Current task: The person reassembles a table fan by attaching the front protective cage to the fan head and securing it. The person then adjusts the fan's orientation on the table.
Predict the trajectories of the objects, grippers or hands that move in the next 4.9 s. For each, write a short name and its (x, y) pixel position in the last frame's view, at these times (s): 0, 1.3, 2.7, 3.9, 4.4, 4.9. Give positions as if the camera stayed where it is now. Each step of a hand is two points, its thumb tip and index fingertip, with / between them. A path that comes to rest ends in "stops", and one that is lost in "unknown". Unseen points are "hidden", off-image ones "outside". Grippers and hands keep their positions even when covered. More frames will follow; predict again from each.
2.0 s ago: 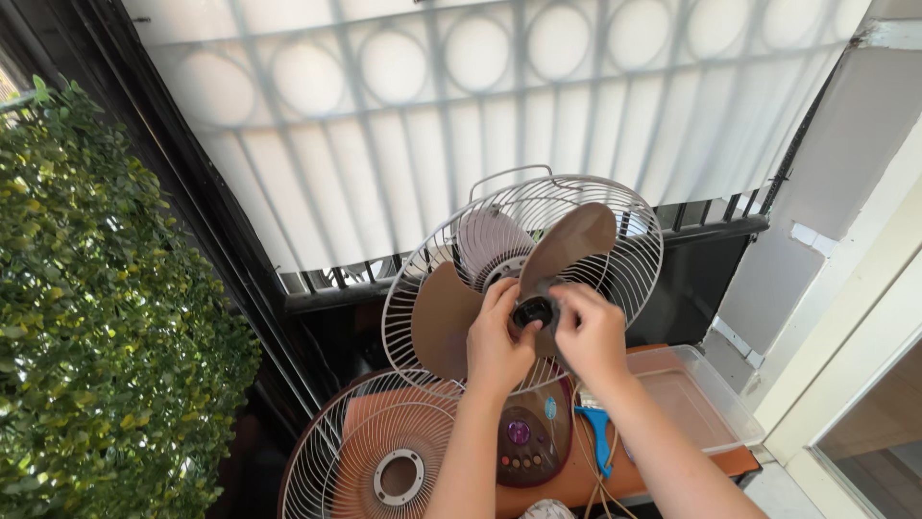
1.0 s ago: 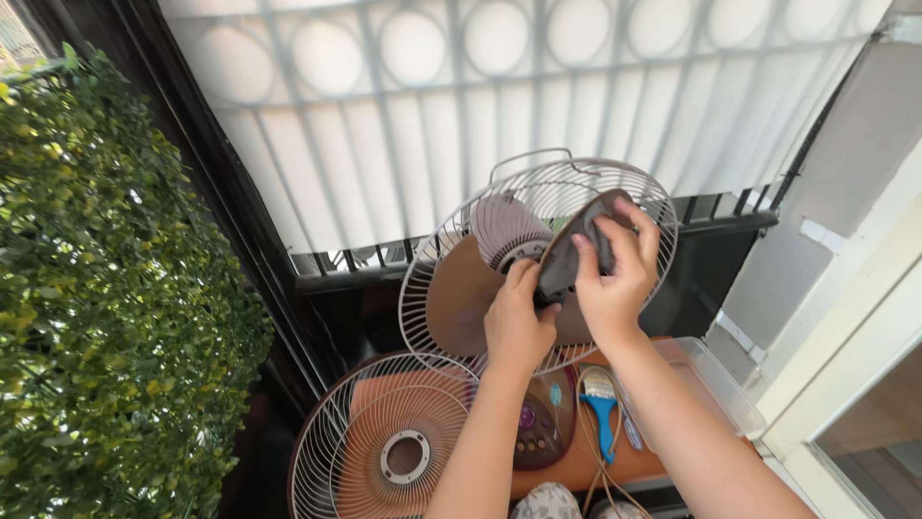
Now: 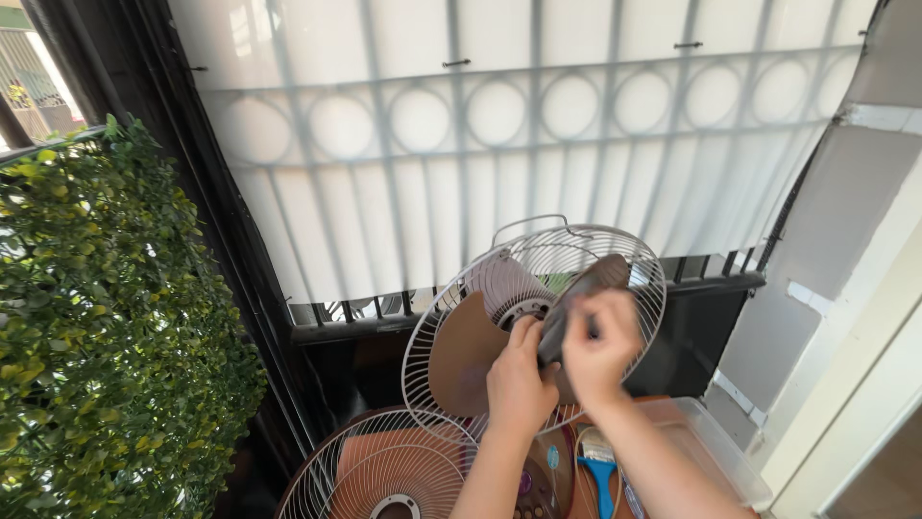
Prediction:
dark gray cloth: (573, 313) (557, 343) (571, 352) (572, 365) (579, 375) (553, 354)
right hand: (580, 300)/(586, 307) (569, 349)/(556, 336) (590, 362)/(573, 331) (569, 358)/(568, 346) (577, 354)/(579, 342) (566, 369)/(555, 350)

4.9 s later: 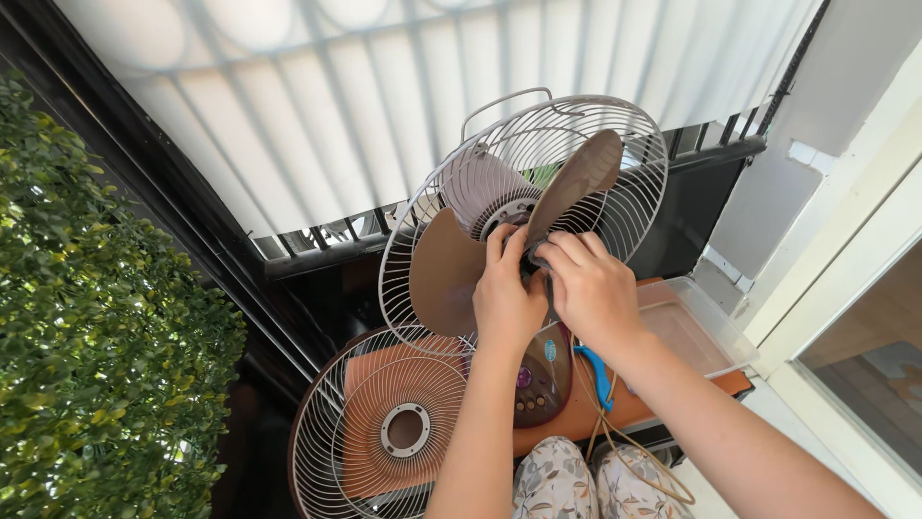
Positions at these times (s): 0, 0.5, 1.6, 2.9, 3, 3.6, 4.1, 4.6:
dark gray cloth: (540, 257) (537, 260) (555, 275) (546, 265) (538, 256) (527, 263) (544, 272) (541, 274)
left hand: (539, 273)/(527, 227) (536, 281)/(531, 233) (531, 262)/(500, 239) (519, 283)/(505, 245) (527, 274)/(512, 219) (518, 271)/(512, 223) (516, 269)/(504, 225) (516, 269)/(502, 227)
right hand: (555, 271)/(542, 252) (556, 267)/(542, 256) (556, 261)/(553, 248) (544, 269)/(538, 245) (543, 272)/(533, 248) (537, 263)/(528, 252) (547, 260)/(545, 241) (545, 259)/(541, 250)

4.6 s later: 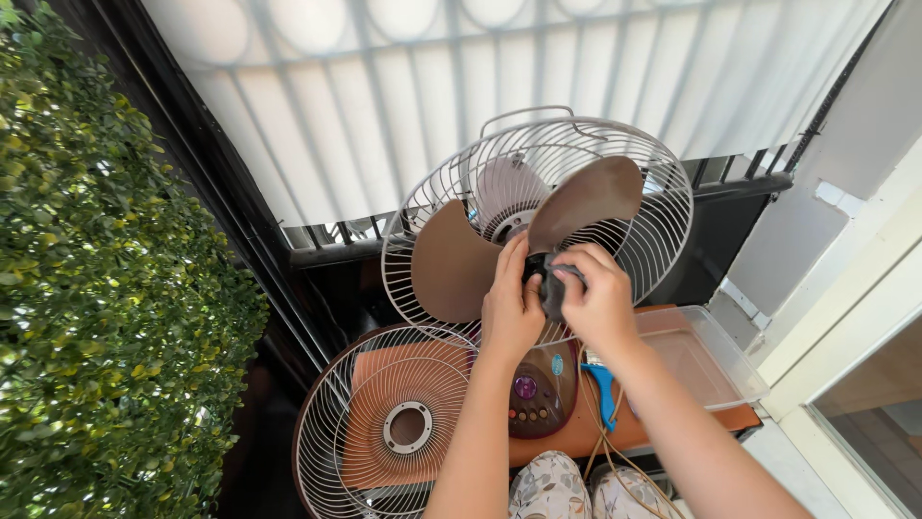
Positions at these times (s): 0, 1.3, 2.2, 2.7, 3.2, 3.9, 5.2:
dark gray cloth: (559, 284) (554, 278) (554, 280) (552, 293) (593, 286) (558, 279) (557, 277)
left hand: (534, 277)/(525, 236) (535, 284)/(526, 246) (538, 284)/(516, 262) (537, 283)/(510, 261) (533, 288)/(521, 307) (527, 263)/(534, 234) (516, 279)/(530, 237)
right hand: (564, 271)/(560, 261) (571, 261)/(557, 247) (555, 275)/(556, 261) (566, 286)/(559, 274) (582, 279)/(588, 265) (544, 280)/(557, 260) (548, 276)/(553, 260)

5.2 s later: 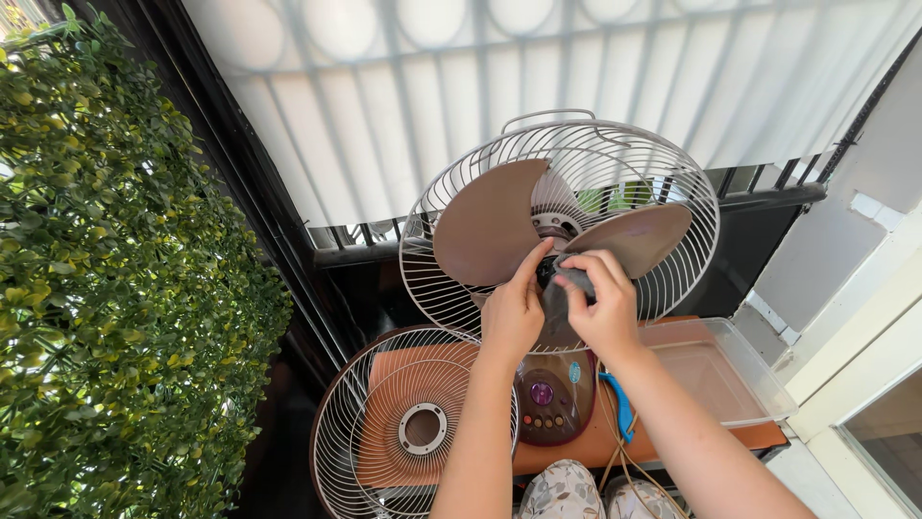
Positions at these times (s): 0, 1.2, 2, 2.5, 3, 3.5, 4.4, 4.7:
round wire front fan cage: (422, 427) (422, 427) (422, 427) (422, 427) (422, 427) (407, 429) (354, 480) (387, 472)
dark gray cloth: (572, 280) (589, 268) (625, 312) (669, 376) (680, 365) stops
left hand: (531, 281)/(547, 240) (552, 277)/(541, 239) (547, 296)/(533, 243) (549, 337)/(548, 340) (533, 387)/(522, 395) (488, 481)/(487, 472) (366, 474)/(338, 468) (376, 454)/(348, 446)
right hand: (564, 278)/(568, 263) (588, 269)/(581, 253) (647, 289)/(653, 279) (683, 357)/(707, 344) (644, 377)/(642, 364) (521, 423)/(506, 409) (458, 418)/(462, 406) (504, 374)/(504, 387)

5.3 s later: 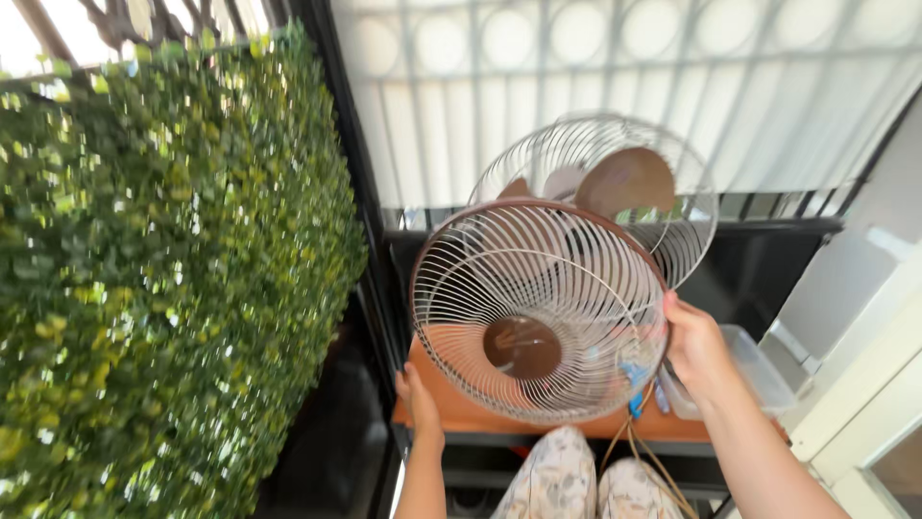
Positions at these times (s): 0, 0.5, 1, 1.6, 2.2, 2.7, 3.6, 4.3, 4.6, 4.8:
round wire front fan cage: (536, 314) (594, 290) (591, 245) (584, 243) (593, 331) (600, 298) (580, 228) (582, 218) (580, 223) (582, 226)
left hand: (410, 364)/(400, 370) (477, 310)/(460, 303) (487, 275)/(457, 269) (479, 288)/(467, 285) (548, 246)/(536, 218) (489, 247)/(491, 264) (443, 237)/(450, 244) (447, 231)/(456, 234) (451, 237)/(458, 239) (453, 237)/(457, 237)
right hand: (667, 294)/(649, 293) (742, 298)/(735, 292) (734, 253)/(710, 255) (732, 230)/(713, 233) (594, 250)/(594, 249) (757, 245)/(757, 231) (726, 237)/(712, 231) (718, 235)/(709, 234) (712, 237)/(700, 232) (716, 238)/(699, 238)

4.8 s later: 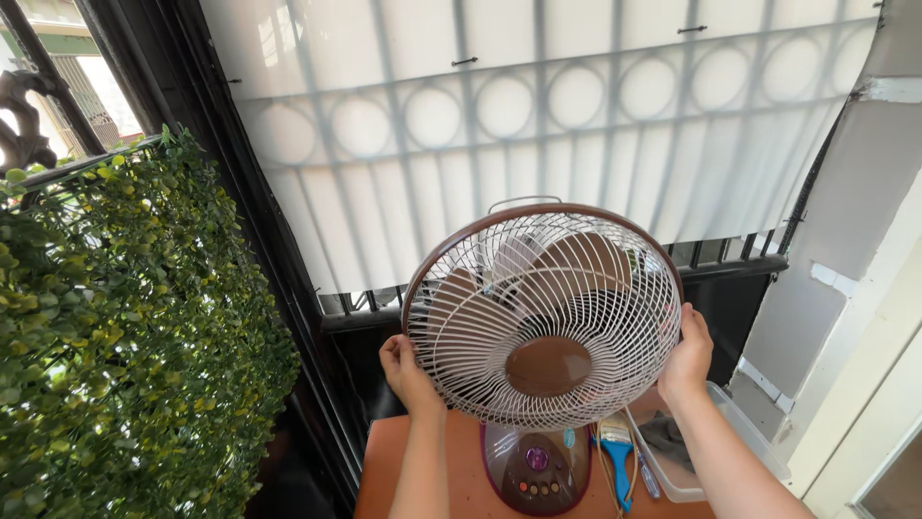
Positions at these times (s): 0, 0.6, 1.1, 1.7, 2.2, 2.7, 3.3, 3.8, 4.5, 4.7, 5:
brown table fan: (540, 332) (540, 326) (541, 327) (541, 327) (547, 325) (528, 334) (519, 342) (519, 345) (526, 348) (533, 339) (544, 330)
round wire front fan cage: (543, 326) (544, 323) (549, 321) (551, 323) (556, 320) (546, 327) (544, 334) (544, 337) (556, 331) (561, 326) (566, 320)
left hand: (400, 337)/(405, 334) (455, 341)/(408, 329) (400, 334)/(411, 333) (404, 327)/(417, 332) (407, 330)/(417, 332) (416, 353)/(418, 348) (419, 368)/(423, 363) (444, 416)/(427, 385) (454, 422)/(453, 402) stops
right hand: (690, 306)/(672, 307) (697, 293)/(676, 298) (705, 293)/(671, 305) (713, 274)/(681, 300) (706, 267)/(691, 285) (499, 242)/(494, 219) (486, 251)/(494, 245) (481, 251)/(492, 247) (423, 353)/(451, 296) (419, 379)/(438, 336) (424, 381)/(425, 371)

